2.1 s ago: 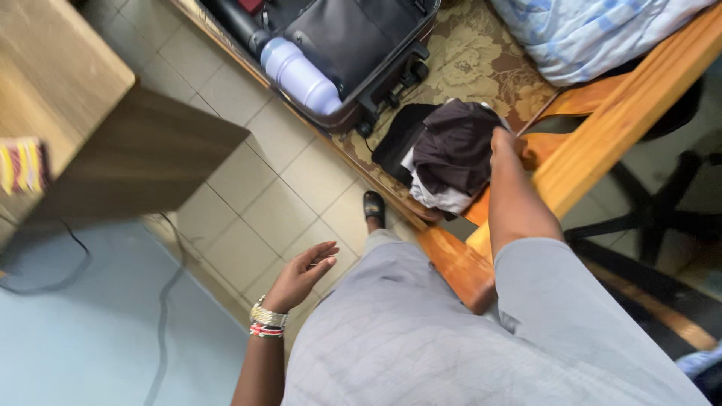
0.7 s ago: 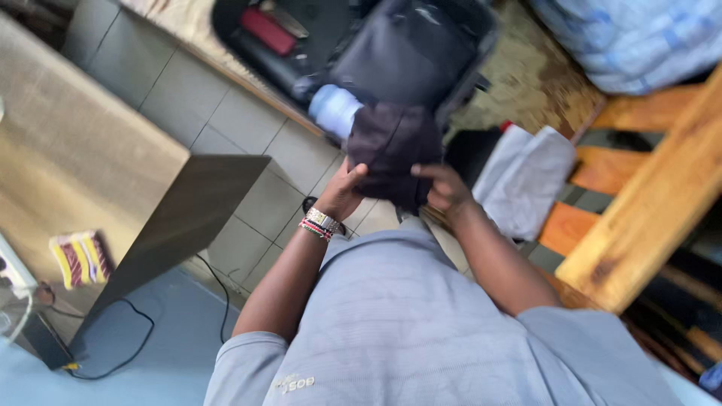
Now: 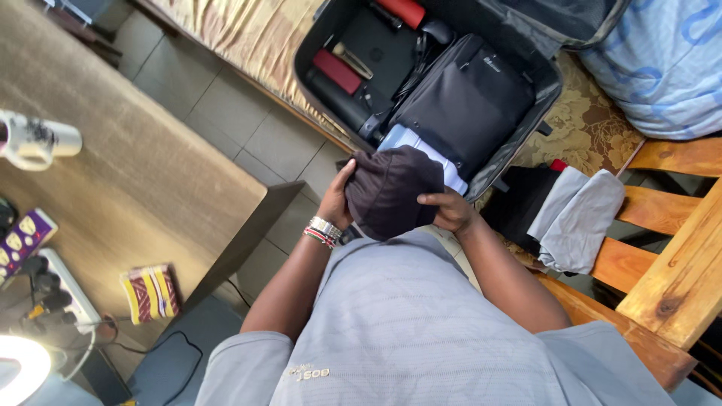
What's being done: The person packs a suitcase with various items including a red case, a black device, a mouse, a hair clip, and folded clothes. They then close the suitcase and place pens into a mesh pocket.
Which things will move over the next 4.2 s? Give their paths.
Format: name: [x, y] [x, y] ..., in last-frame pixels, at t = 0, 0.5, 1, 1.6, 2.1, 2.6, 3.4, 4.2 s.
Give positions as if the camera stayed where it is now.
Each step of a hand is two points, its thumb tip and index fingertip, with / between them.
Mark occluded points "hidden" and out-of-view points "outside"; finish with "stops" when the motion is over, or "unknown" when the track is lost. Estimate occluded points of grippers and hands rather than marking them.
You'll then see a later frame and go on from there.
dark purple folded garment: [393, 191] [421, 150] [402, 103] [381, 52] [377, 61] [378, 46] [372, 38] [372, 38]
light grey folded garment: [576, 218] [576, 218] [576, 218] [576, 218] [576, 218] [576, 218] [576, 218] [592, 225]
left hand: [354, 162]/[371, 162] [414, 127]/[412, 119] [401, 65]/[405, 65] [372, 24]/outside [364, 54]/[377, 23] [380, 45]/[386, 33] [520, 206]/[520, 203] [493, 191]/[491, 188]
right hand: [422, 199]/[404, 178] [457, 147]/[446, 138] [437, 82]/[429, 74] [392, 48]/[409, 52] [369, 67]/[382, 50] [392, 98]/[389, 96] [531, 255]/[523, 251] [568, 253]/[567, 262]

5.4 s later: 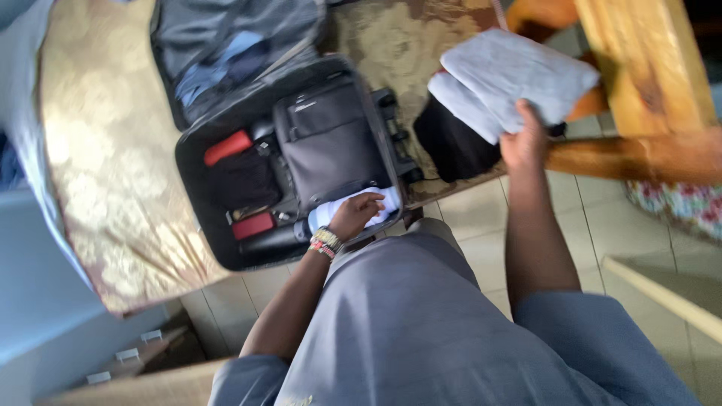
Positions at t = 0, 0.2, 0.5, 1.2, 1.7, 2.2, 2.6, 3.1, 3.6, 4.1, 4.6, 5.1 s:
light grey folded garment: [510, 81] [476, 85] [361, 155] [272, 218] [259, 184] [245, 186] [248, 182] [251, 185] [252, 182] stops
left hand: [378, 208]/[384, 198] [369, 202]/[372, 193] [276, 192]/[302, 181] [244, 252]/[252, 238] [246, 216]/[245, 209] [249, 231]/[244, 218] [246, 233]/[245, 221] [264, 230]/[259, 214] [270, 231]/[265, 211] [281, 240]/[277, 229] [337, 217]/[336, 207] [372, 200]/[372, 188]
right hand: [519, 106]/[525, 97] [504, 108]/[507, 88] [391, 147]/[373, 110] [261, 188]/[269, 183] [236, 163]/[243, 154] [242, 181]/[228, 166] [262, 199]/[245, 174] [243, 187]/[222, 159] [252, 200]/[232, 178] [269, 209]/[271, 204] [351, 201]/[351, 200] [484, 150]/[491, 155]

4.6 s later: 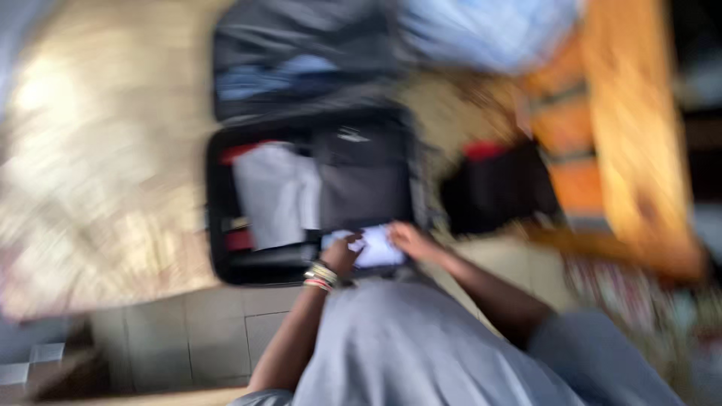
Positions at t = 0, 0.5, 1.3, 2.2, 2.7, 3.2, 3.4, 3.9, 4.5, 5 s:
black folded trousers: [496, 189] [496, 189] [503, 181] [452, 158] [261, 202] [256, 187] [251, 187] [248, 187] [255, 191] [255, 191]
left hand: [361, 250]/[358, 241] [418, 240]/[414, 230] [418, 254]/[414, 247] [346, 189]/[362, 178] [216, 262]/[241, 242] [232, 248]/[218, 243] [229, 246]/[213, 248] [266, 262]/[253, 234] [276, 271]/[262, 243] [328, 241]/[323, 233]
right hand: [385, 238]/[383, 236] [496, 219]/[498, 224] [506, 195]/[495, 190] [501, 194]/[460, 183] [290, 198]/[280, 205] [278, 190]/[293, 186] [272, 187]/[286, 186] [269, 164]/[287, 132] [279, 238]/[276, 209] [432, 196]/[432, 188]

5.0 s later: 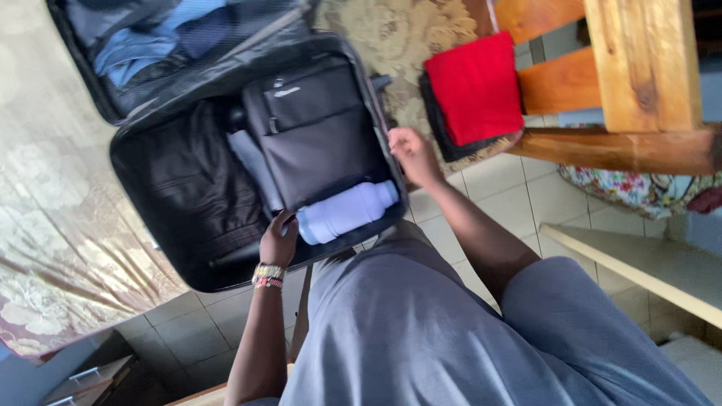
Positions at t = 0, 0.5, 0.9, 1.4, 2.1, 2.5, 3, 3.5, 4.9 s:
red folded garment: [475, 89] [474, 88] [478, 84] [483, 76] [398, 118] [331, 221] [279, 231] [282, 215] [241, 137]
left hand: [295, 223]/[288, 214] [407, 195]/[401, 185] [391, 216]/[386, 208] [400, 221]/[395, 213] [303, 196]/[325, 179] [307, 235]/[315, 219] [218, 247]/[254, 213] [256, 217]/[272, 208] [284, 213]/[278, 180]
right hand: [394, 147]/[392, 138] [470, 124]/[470, 129] [484, 109]/[487, 112] [493, 89]/[483, 76] [440, 154]/[423, 119] [344, 234]/[325, 226] [287, 241]/[287, 225] [276, 197]/[273, 194] [215, 142]/[214, 102]

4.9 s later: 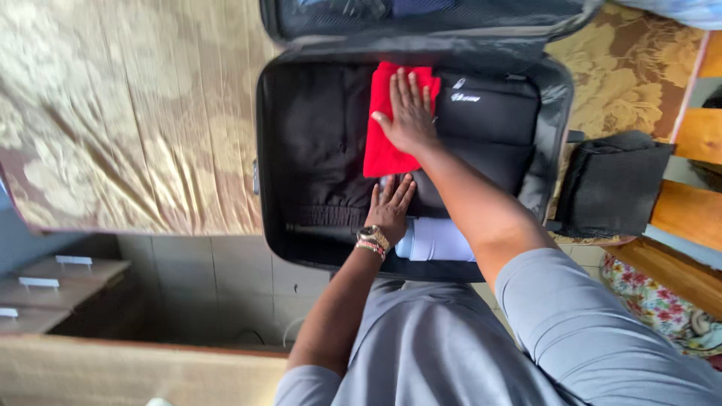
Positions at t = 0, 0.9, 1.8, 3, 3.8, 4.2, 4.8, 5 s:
dark grey folded garment: [613, 186] [613, 186] [630, 187] [372, 203] [341, 203] stops
left hand: [400, 217]/[413, 182] [445, 229]/[448, 204] [502, 260]/[496, 242] [333, 253]/[319, 230] [344, 227]/[313, 182] [342, 218]/[310, 172] [415, 277]/[396, 245] [426, 288]/[418, 252]
right hand: [373, 114]/[396, 72] [581, 201]/[572, 196] [640, 218]/[625, 203] [423, 218]/[412, 205] [372, 221]/[375, 180] [365, 229]/[366, 192] [475, 226]/[476, 211] [542, 174]/[544, 162]

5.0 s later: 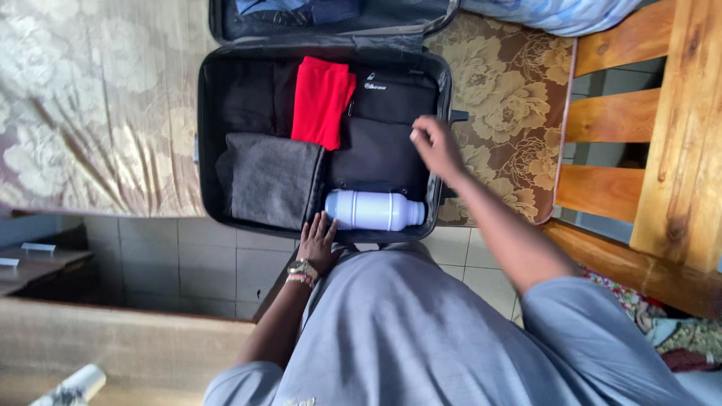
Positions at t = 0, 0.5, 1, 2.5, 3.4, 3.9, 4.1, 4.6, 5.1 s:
brown suitcase: [323, 141] [323, 141] [331, 135] [312, 152] [331, 148] [326, 148] [327, 142] [269, 143] [262, 145]
left hand: [343, 251]/[336, 219] [342, 245]/[336, 219] [342, 246]/[337, 221] [229, 228]/[225, 222] [222, 228]/[213, 234] [203, 164]/[196, 164] [199, 160]/[191, 158] [191, 152]/[179, 137] [187, 144]/[188, 137]
right hand: [414, 134]/[417, 126] [441, 31]/[463, 15] outside [429, 197]/[431, 185] [423, 183]/[445, 169] [414, 172]/[443, 150] [354, 158]/[354, 143] [250, 79]/[253, 79] [264, 38]/[268, 32]

